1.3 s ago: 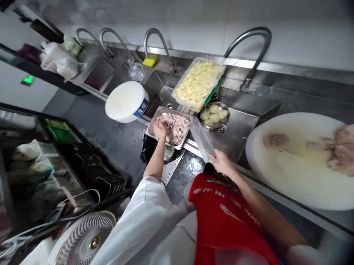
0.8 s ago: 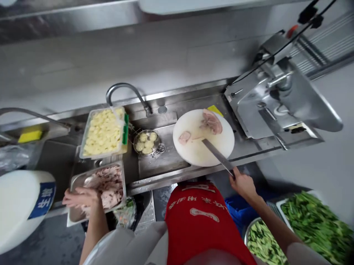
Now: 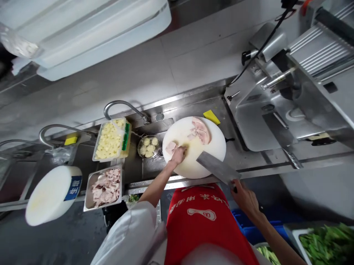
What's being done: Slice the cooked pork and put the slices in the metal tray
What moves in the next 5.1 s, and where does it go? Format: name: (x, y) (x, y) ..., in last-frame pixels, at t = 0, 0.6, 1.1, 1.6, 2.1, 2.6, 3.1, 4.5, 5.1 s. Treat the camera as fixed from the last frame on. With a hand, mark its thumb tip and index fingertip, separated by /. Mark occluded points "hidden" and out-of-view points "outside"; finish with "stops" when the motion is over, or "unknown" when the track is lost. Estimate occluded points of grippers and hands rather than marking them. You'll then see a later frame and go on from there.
steel cleaver: (218, 169) (205, 166) (213, 178) (206, 171) (201, 169) (202, 175) (199, 169) (198, 170) (195, 170)
flat piece of cooked pork: (192, 134) (192, 134) (190, 136) (184, 164) (183, 169) (183, 168) (181, 168) (181, 170) (181, 174)
handful of pork scraps: (182, 151) (100, 188) hidden hidden hidden hidden hidden hidden hidden
left hand: (182, 154)/(186, 151) (109, 180)/(107, 178) (191, 140)/(193, 138) (187, 173)/(188, 161) (186, 180)/(192, 166) (185, 180)/(192, 166) (184, 181)/(190, 167) (183, 183)/(190, 170) (181, 186)/(189, 172)
right hand: (232, 188)/(232, 183) (217, 186)/(220, 179) (219, 193)/(224, 199) (210, 184)/(213, 191) (206, 182)/(210, 188) (207, 186)/(212, 192) (205, 182)/(208, 187) (203, 187)/(206, 193) (199, 189)/(201, 192)

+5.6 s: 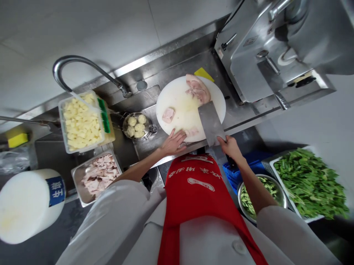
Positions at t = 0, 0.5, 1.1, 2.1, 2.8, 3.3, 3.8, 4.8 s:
steel cleaver: (212, 124) (207, 127) (207, 132) (202, 132) (215, 125) (179, 138) (118, 163) (195, 132)
flat piece of cooked pork: (187, 135) (190, 137) (190, 137) (187, 138) (187, 133) (177, 143) (91, 184) hidden
left hand: (186, 148)/(189, 136) (197, 146)/(200, 132) (197, 147)/(200, 132) (194, 149)/(197, 133) (187, 135)/(182, 124) (187, 142)/(177, 130) (96, 175)/(84, 179) (72, 174)/(73, 171)
right hand: (217, 139)/(220, 144) (213, 137)/(218, 142) (215, 141)/(220, 146) (212, 143)/(215, 147) (223, 138)/(226, 143) (189, 155)/(191, 157) (133, 167)/(139, 168) (210, 146)/(215, 146)

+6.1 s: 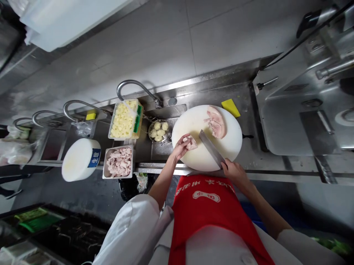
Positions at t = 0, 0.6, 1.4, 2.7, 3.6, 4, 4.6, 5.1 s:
steel cleaver: (212, 149) (210, 149) (199, 141) (196, 144) (196, 145) (195, 143) (196, 142) (196, 146)
left hand: (191, 141)/(190, 136) (192, 139)/(188, 143) (197, 147)/(198, 147) stops
right hand: (223, 163)/(224, 166) (221, 164)/(222, 166) (208, 161)/(208, 156) (208, 166)/(206, 163) (208, 170)/(206, 167) (207, 170)/(205, 168) (204, 163)/(203, 159) (206, 168)/(205, 165)

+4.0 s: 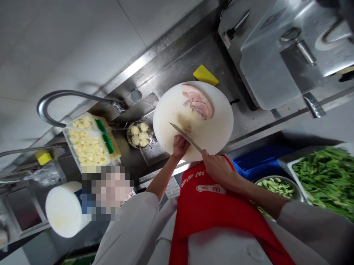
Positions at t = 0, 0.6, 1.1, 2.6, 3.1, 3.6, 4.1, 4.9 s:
steel cleaver: (187, 138) (186, 136) (189, 140) (184, 130) (190, 131) (187, 140) (185, 137) (174, 122)
right hand: (212, 162)/(208, 159) (206, 155)/(202, 150) (211, 161)/(207, 157) (204, 147)/(202, 143) (205, 147)/(206, 145) (210, 162)/(206, 159) (208, 161)/(205, 159) (192, 139)/(191, 138)

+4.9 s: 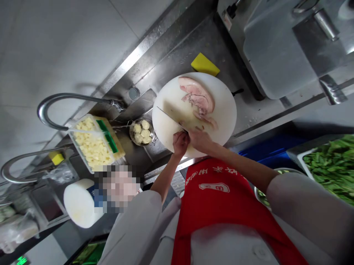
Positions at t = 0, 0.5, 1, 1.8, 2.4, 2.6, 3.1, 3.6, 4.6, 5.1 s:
steel cleaver: (173, 120) (188, 139) (182, 133) (179, 132) (188, 139) (183, 134) (175, 122) hidden (169, 123) (179, 135)
right hand: (193, 136)/(191, 135) (210, 159)/(206, 156) (207, 155)/(203, 152) (202, 153)/(200, 147) (208, 159)/(205, 157) (205, 155)/(203, 153) (193, 137)/(192, 135) unknown

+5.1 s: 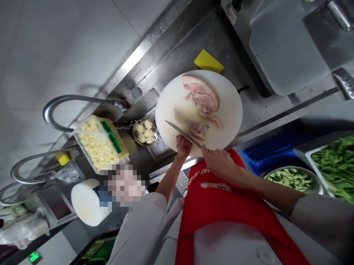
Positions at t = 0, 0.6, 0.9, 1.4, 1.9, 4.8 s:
steel cleaver: (184, 134) (188, 135) (186, 133) (195, 140) (181, 120) (171, 148)
left hand: (189, 140)/(190, 138) (189, 139)/(189, 139) (188, 139)/(188, 138) (189, 139)/(188, 137) (182, 144)/(183, 143) unknown
right hand: (210, 154)/(206, 150) (212, 157)/(209, 155) (211, 155)/(207, 154) (212, 156)/(208, 155) (196, 132)/(197, 129) unknown

